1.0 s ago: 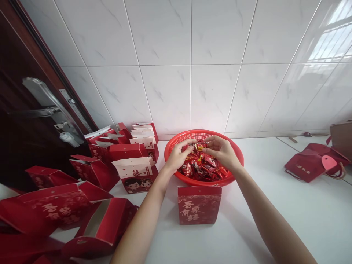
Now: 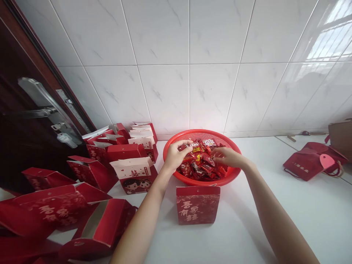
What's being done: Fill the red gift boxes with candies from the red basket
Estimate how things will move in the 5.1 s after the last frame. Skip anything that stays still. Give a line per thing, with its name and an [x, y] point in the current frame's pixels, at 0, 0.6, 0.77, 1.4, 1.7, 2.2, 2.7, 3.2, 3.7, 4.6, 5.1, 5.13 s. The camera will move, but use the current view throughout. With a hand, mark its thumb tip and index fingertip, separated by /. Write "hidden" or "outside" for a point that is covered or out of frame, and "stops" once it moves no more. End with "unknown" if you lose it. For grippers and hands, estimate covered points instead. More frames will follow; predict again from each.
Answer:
handful of red-wrapped candies: [193, 148] [193, 148] [193, 148] [194, 148] [194, 148] [194, 149] [196, 148] [195, 147] [194, 146] [195, 142] stops
right hand: [214, 159]/[209, 157] [212, 157]/[208, 160] [212, 165]/[204, 154] [207, 154]/[202, 148] [210, 155]/[200, 149] [219, 166]/[214, 167] [204, 147]/[205, 145] [202, 143]/[204, 144] [200, 145]/[202, 146] [202, 142]/[204, 143] stops

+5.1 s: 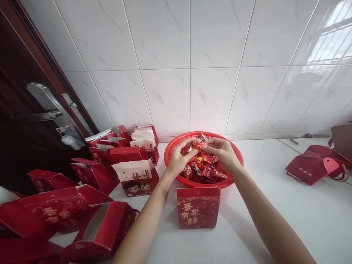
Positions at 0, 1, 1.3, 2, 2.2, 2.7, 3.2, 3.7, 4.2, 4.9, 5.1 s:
red floral gift box with gold characters: [198, 208] [198, 208] [198, 208] [198, 208] [198, 208] [198, 208] [198, 208] [198, 208] [198, 208] [185, 234] [192, 227]
handful of red-wrapped candies: [197, 144] [200, 142] [199, 143] [200, 144] [201, 143] [203, 145] [201, 148] [201, 150] [209, 145] [219, 171] [222, 183]
left hand: [198, 149]/[197, 140] [195, 148]/[197, 143] [199, 148]/[197, 142] [201, 147]/[198, 145] [202, 148]/[199, 144] [197, 145]/[198, 145] [195, 141]/[196, 140] [197, 142]/[200, 141] [189, 165]/[190, 157] [191, 193]/[206, 203] [202, 220]/[211, 192]
right hand: [201, 145]/[202, 146] [206, 141]/[208, 143] [204, 143]/[206, 142] [200, 147]/[202, 140] [203, 143]/[208, 139] [208, 140]/[209, 135] [203, 143]/[202, 146] [200, 146]/[199, 146] [213, 144]/[214, 146] [229, 175]/[223, 167] [234, 191]/[225, 183]

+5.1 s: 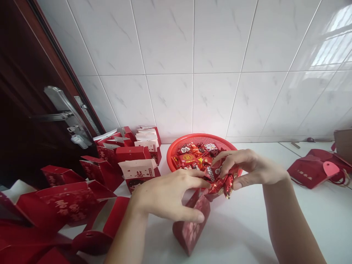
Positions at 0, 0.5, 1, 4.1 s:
red floral gift box with gold characters: [192, 222] [200, 215] [212, 214] [215, 210]
handful of red-wrapped candies: [221, 180] [215, 182] [218, 181] [209, 218]
left hand: [202, 215]/[211, 190] [187, 186]/[190, 198] [204, 207]/[196, 200] [198, 213]/[213, 210]
right hand: [232, 188]/[223, 181] [226, 196]/[215, 185] [225, 189]/[218, 182] [228, 203]/[222, 197]

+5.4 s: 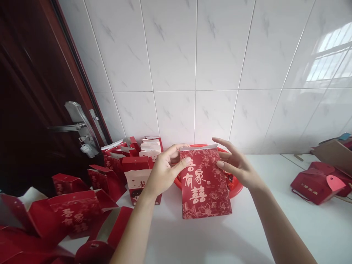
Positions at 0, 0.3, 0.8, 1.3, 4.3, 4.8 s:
red floral gift box with gold characters: [205, 183] [205, 185] [204, 183] [224, 182] [296, 181] [296, 181]
red rounded-flap gift box with cord handles: [106, 236] [106, 236] [106, 236] [106, 236] [139, 225] [186, 224]
left hand: [192, 158]/[191, 148] [194, 160]/[190, 156] [197, 162]/[194, 159] [209, 165]/[206, 148] unknown
right hand: [218, 161]/[209, 143] [216, 160]/[212, 157] [214, 159]/[210, 159] [237, 160]/[233, 160] [153, 244]/[151, 221] [201, 238]/[203, 230]

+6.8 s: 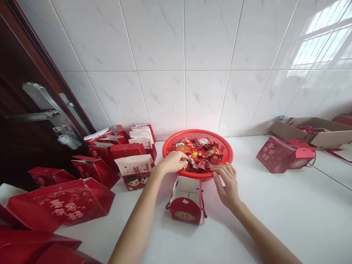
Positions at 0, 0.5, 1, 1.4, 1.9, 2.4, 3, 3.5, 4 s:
handful of red and white wrapped candies: hidden hidden hidden hidden hidden hidden [200, 163] [194, 146] [193, 146]
left hand: [187, 163]/[189, 163] [187, 159]/[188, 154] [188, 160]/[189, 155] [188, 160]/[189, 156] [188, 160]/[190, 156] [188, 158]/[190, 156] [189, 158]/[189, 157] [188, 139]/[192, 142] [192, 145]/[191, 141]
right hand: [216, 172]/[210, 172] [212, 174]/[207, 174] [202, 169]/[206, 178] [200, 158]/[209, 168] [203, 170]/[199, 164] [208, 158]/[204, 156] [211, 165]/[207, 163] [199, 147]/[202, 146] [199, 146]/[198, 143]

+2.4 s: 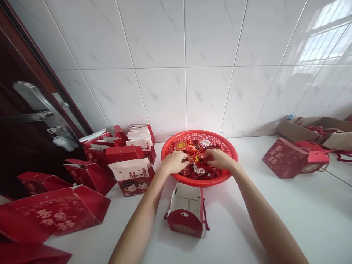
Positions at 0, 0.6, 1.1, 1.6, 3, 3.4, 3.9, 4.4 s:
handful of red and white wrapped candies: hidden [202, 167] [195, 149] [194, 149] [194, 145] stops
left hand: [189, 161]/[191, 159] [190, 161]/[190, 160] [188, 142]/[193, 145] [193, 148]/[191, 143] [193, 146]/[189, 149] [194, 147]/[191, 150] [193, 145]/[188, 148] [192, 145]/[189, 148]
right hand: [210, 161]/[206, 159] [214, 169]/[210, 167] [201, 151]/[204, 149] [200, 149]/[200, 146] [215, 166]/[209, 166] [218, 173]/[209, 171] [206, 142]/[206, 143] [198, 145]/[202, 143]

